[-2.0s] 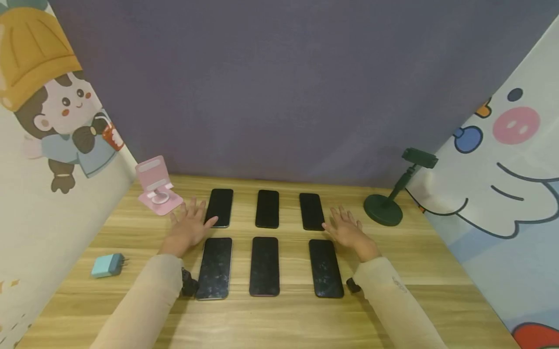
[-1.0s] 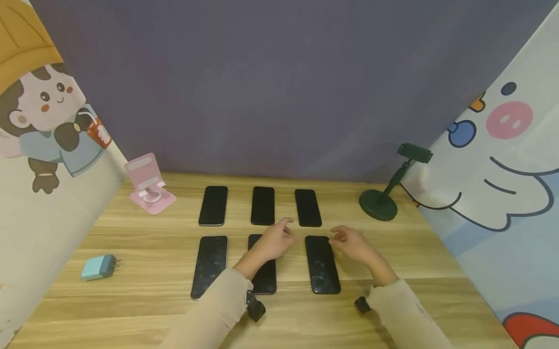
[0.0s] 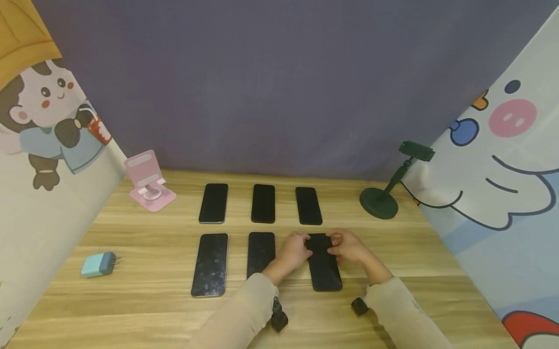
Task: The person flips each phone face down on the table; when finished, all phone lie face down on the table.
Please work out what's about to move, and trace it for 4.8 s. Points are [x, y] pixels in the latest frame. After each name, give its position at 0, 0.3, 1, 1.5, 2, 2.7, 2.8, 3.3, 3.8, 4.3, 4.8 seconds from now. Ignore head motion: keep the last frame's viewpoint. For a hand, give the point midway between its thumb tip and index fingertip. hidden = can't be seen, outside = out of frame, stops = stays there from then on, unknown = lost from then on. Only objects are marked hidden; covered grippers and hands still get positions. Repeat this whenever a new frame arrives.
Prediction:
left hand: [314, 247] [314, 247] [320, 243] [326, 236] [323, 232] [314, 239] [313, 240] [311, 243] [306, 241] [263, 232] [255, 243]
right hand: [331, 246] [331, 244] [331, 234] [331, 233] [326, 233] [324, 244] [325, 245] [324, 246] [324, 243] [294, 239] [273, 244]

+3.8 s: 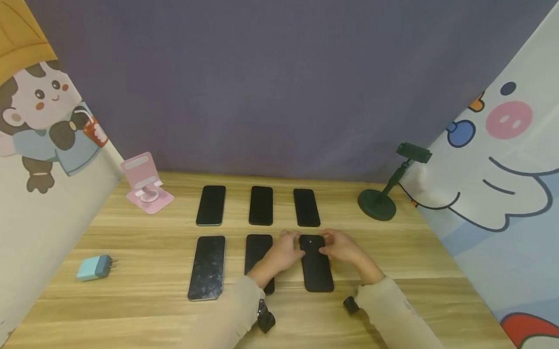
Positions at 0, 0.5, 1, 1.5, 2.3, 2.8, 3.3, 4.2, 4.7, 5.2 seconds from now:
left hand: [304, 243] [261, 234] [253, 245] [252, 246] [259, 245] [267, 239] [267, 234] [257, 238] [254, 243] [254, 247]
right hand: [322, 244] [292, 241] [271, 246] [270, 247] [274, 239] [276, 236] [273, 234] [267, 244] stops

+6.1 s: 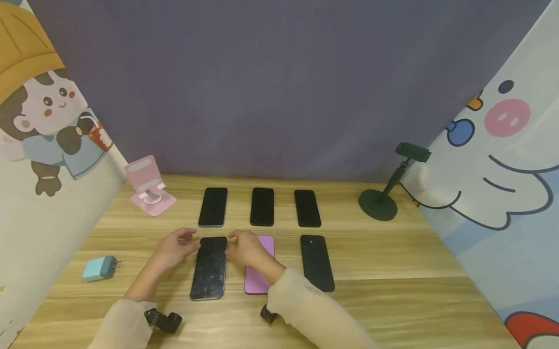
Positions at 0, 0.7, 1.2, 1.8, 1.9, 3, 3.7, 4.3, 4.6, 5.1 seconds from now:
left hand: [199, 240] [203, 250] [204, 249] [212, 245] [213, 244] [210, 233] [199, 242] [198, 247] [197, 249] [200, 221]
right hand: [228, 246] [219, 250] [219, 248] [220, 240] [221, 240] [214, 239] [213, 248] [214, 251] [214, 252] [219, 227]

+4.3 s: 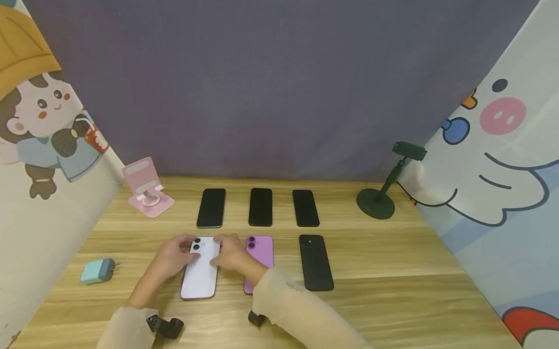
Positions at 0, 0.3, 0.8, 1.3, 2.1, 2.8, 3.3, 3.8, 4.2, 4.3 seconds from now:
left hand: [196, 249] [195, 250] [199, 222] [200, 217] [203, 219] [212, 215] [215, 211] [215, 208] stops
right hand: [213, 253] [212, 253] [217, 228] [216, 217] [218, 215] [221, 210] [221, 208] [219, 208] stops

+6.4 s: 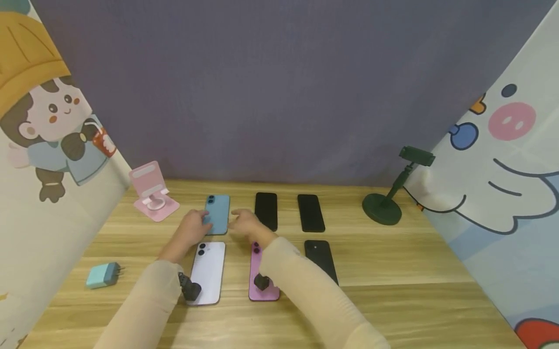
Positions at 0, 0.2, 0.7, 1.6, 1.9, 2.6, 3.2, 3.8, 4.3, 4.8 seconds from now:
left hand: [212, 220] [229, 216] [258, 217] [259, 221] [259, 220] [263, 218] [269, 214] [271, 210] [269, 208] [265, 210]
right hand: [231, 220] [251, 216] [274, 217] [274, 219] [274, 218] [275, 212] [275, 209] [275, 209] [271, 212] [270, 216]

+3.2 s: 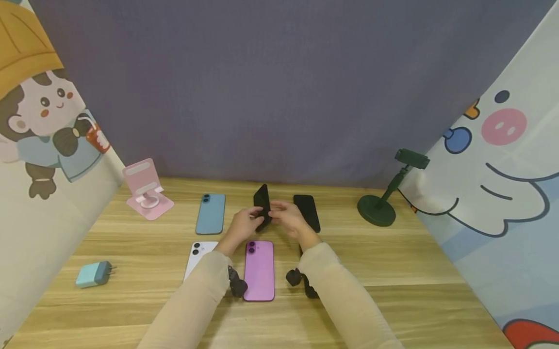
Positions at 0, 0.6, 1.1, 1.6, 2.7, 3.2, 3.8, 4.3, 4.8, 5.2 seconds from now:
left hand: [265, 214] [267, 210] [265, 208] [261, 209] [253, 219] [254, 220] [288, 216] [306, 224] stops
right hand: [271, 209] [271, 208] [267, 212] [266, 216] [267, 221] [268, 221] [313, 216] [319, 222] stops

